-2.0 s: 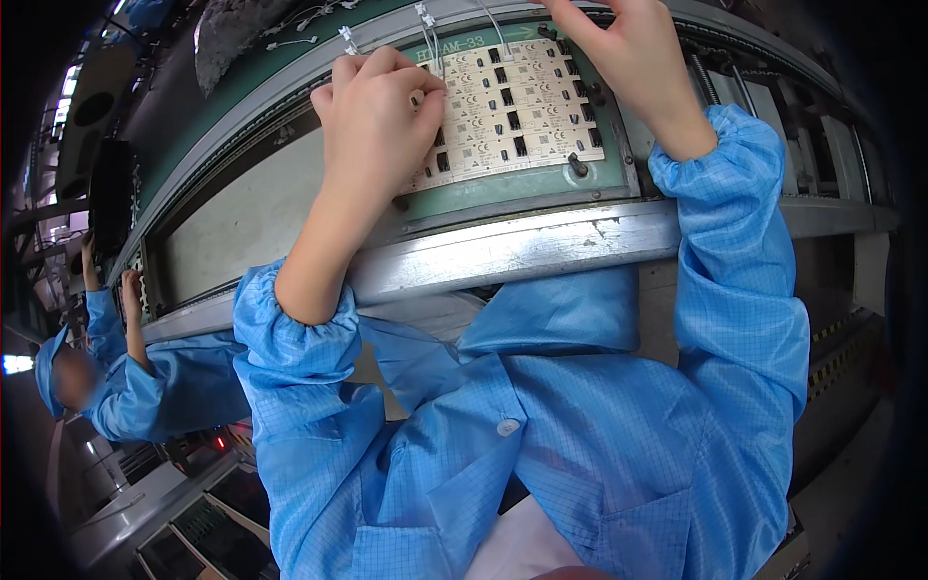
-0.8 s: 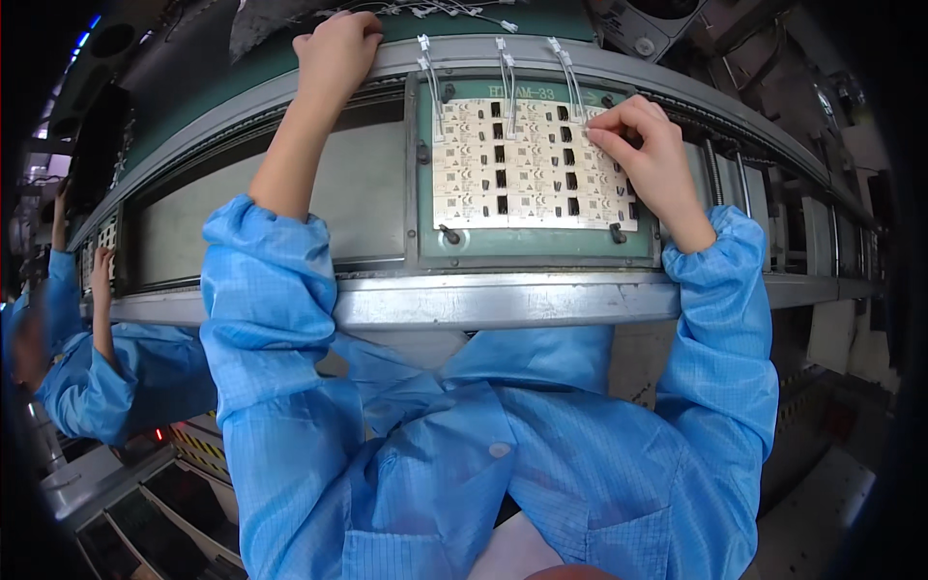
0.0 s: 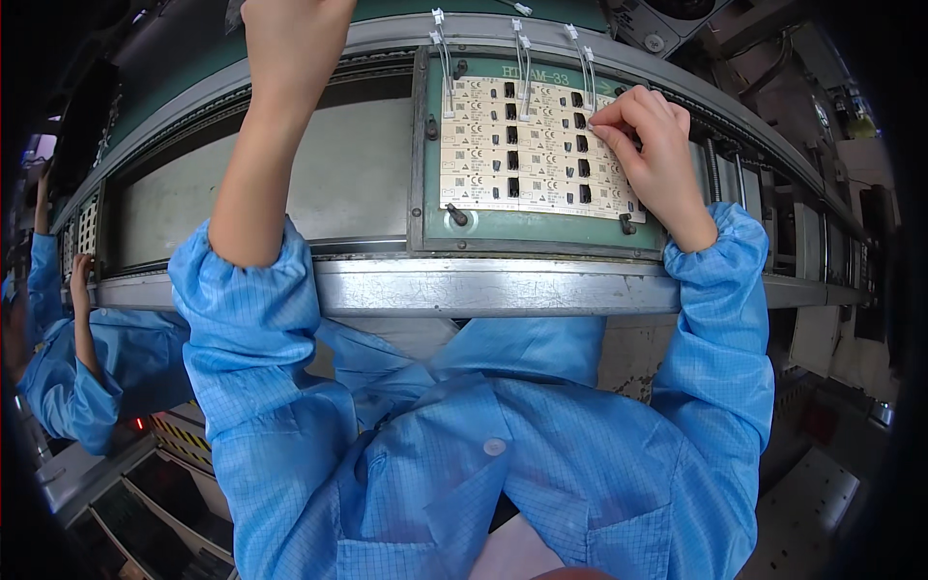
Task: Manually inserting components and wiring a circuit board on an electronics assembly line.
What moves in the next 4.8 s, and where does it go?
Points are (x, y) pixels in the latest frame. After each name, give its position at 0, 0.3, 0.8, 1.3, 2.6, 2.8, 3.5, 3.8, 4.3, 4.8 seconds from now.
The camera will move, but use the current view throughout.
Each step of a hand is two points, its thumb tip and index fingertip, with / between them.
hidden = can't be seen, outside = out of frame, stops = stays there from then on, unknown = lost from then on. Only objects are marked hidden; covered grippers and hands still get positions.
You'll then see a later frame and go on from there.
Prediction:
white wire with connectors: hidden hidden hidden hidden (440, 68) (440, 83) (451, 88) (463, 91) (446, 97) (446, 97)
left hand: outside outside outside outside (422, 131)/(440, 116) (430, 144)/(442, 130) (429, 148)/(436, 137) (440, 163)/(444, 152) outside outside
right hand: (601, 126)/(603, 122) (606, 127)/(605, 119) (605, 122)/(604, 118) (611, 124)/(610, 117) (632, 81)/(636, 72) outside outside outside (655, 50)/(628, 40) (625, 81)/(624, 75)

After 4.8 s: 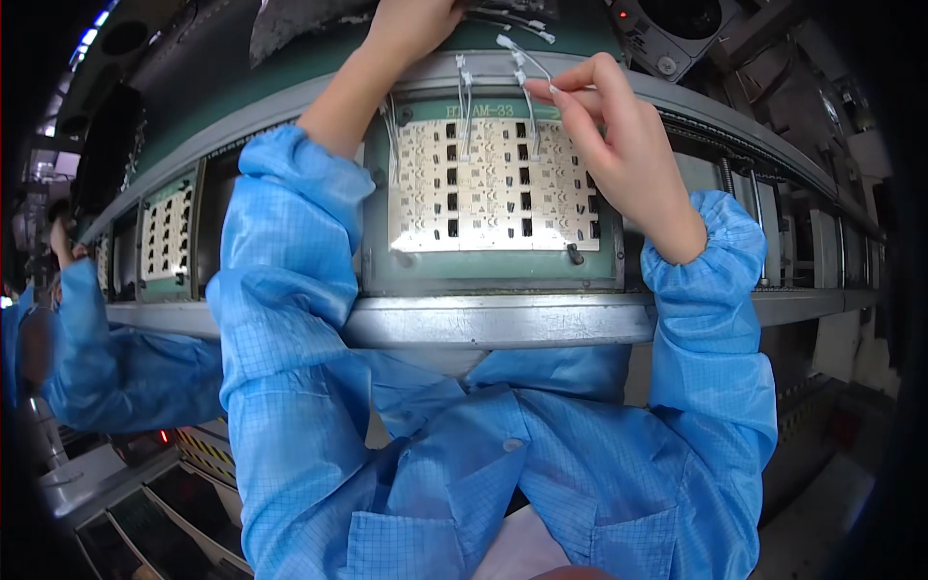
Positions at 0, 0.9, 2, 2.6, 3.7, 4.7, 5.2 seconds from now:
white wire with connectors: (532, 59) (471, 128) (456, 130) stops
white wire with connectors: hidden hidden hidden hidden (566, 72) (539, 127) (532, 129)
left hand: (459, 4)/(456, 0) (350, 66)/(351, 58) (378, 211)/(384, 200) (388, 211)/(397, 203) (424, 30)/(429, 20) (489, 16)/(488, 11) outside
right hand: (561, 97)/(563, 90) (496, 168)/(497, 164) (527, 56)/(515, 41) outside (596, 100)/(589, 80) (554, 175)/(555, 168) (554, 183)/(553, 174)

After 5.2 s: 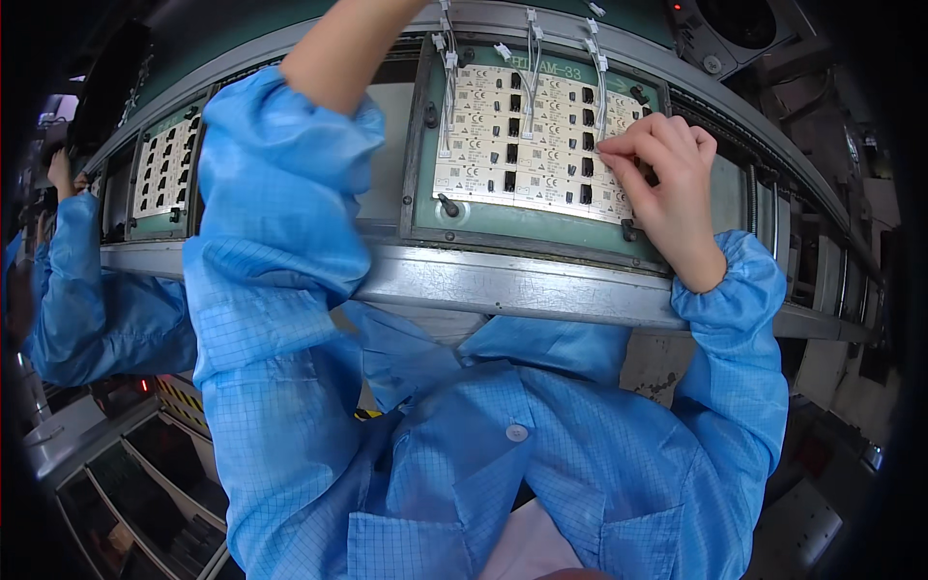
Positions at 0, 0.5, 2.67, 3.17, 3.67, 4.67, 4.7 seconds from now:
white wire with connectors: (603, 101) (605, 100) (616, 116) stops
left hand: outside outside (523, 161)/(547, 154) (513, 158)/(521, 154) (513, 178)/(520, 167) outside outside

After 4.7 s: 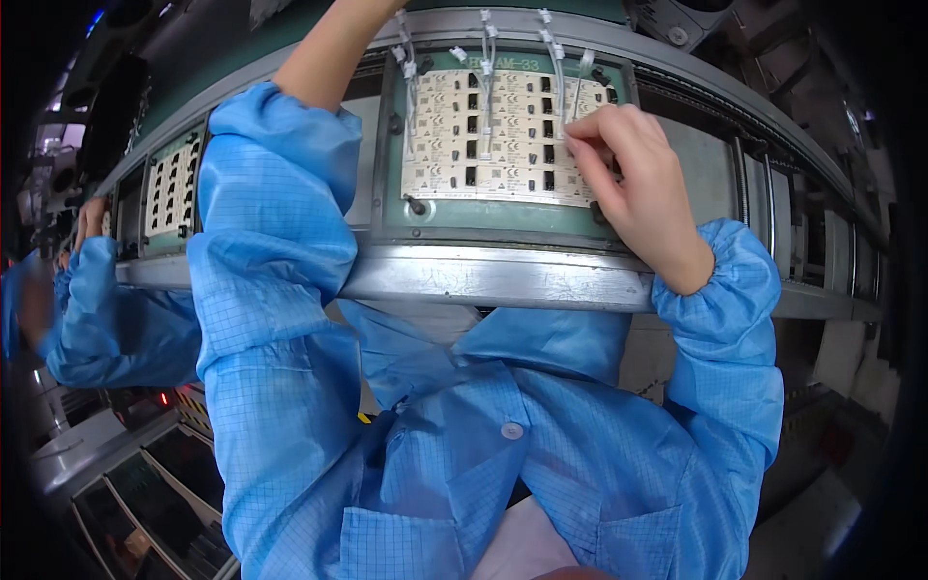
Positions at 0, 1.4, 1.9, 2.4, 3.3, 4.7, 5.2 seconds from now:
white wire with connectors: (577, 94) (573, 117) stops
white wire with connectors: hidden (400, 128) (405, 127) (416, 125) (418, 141) (416, 134) (416, 134)
white wire with connectors: hidden hidden hidden hidden (623, 43) (616, 95) (597, 93)
left hand: outside (399, 192)/(402, 185) (409, 188)/(406, 180) (403, 186)/(403, 178) (385, 209)/(408, 190) outside outside
right hand: (579, 136)/(576, 122) (549, 63)/(537, 58) outside outside (689, 29)/(688, 16) (653, 168)/(643, 135) (635, 156)/(632, 140)

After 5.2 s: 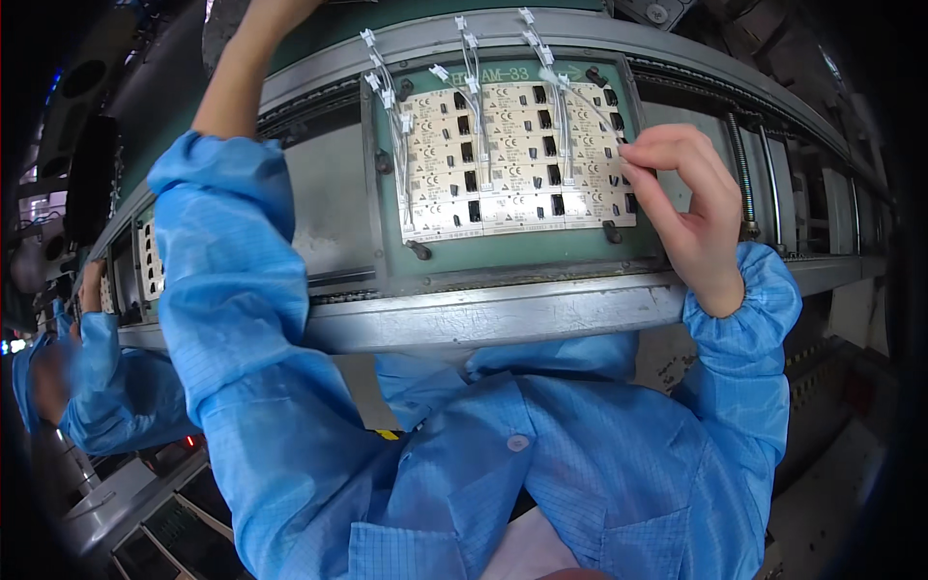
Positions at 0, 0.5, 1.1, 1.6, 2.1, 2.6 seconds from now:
white wire with connectors: (589, 103) (563, 137) (569, 125) (576, 142) (583, 130) (577, 138)
right hand: (634, 167)/(631, 152) (586, 208)/(587, 198) (597, 202)/(596, 196) (599, 195)/(602, 191) (607, 182)/(606, 175) (606, 198)/(597, 184)

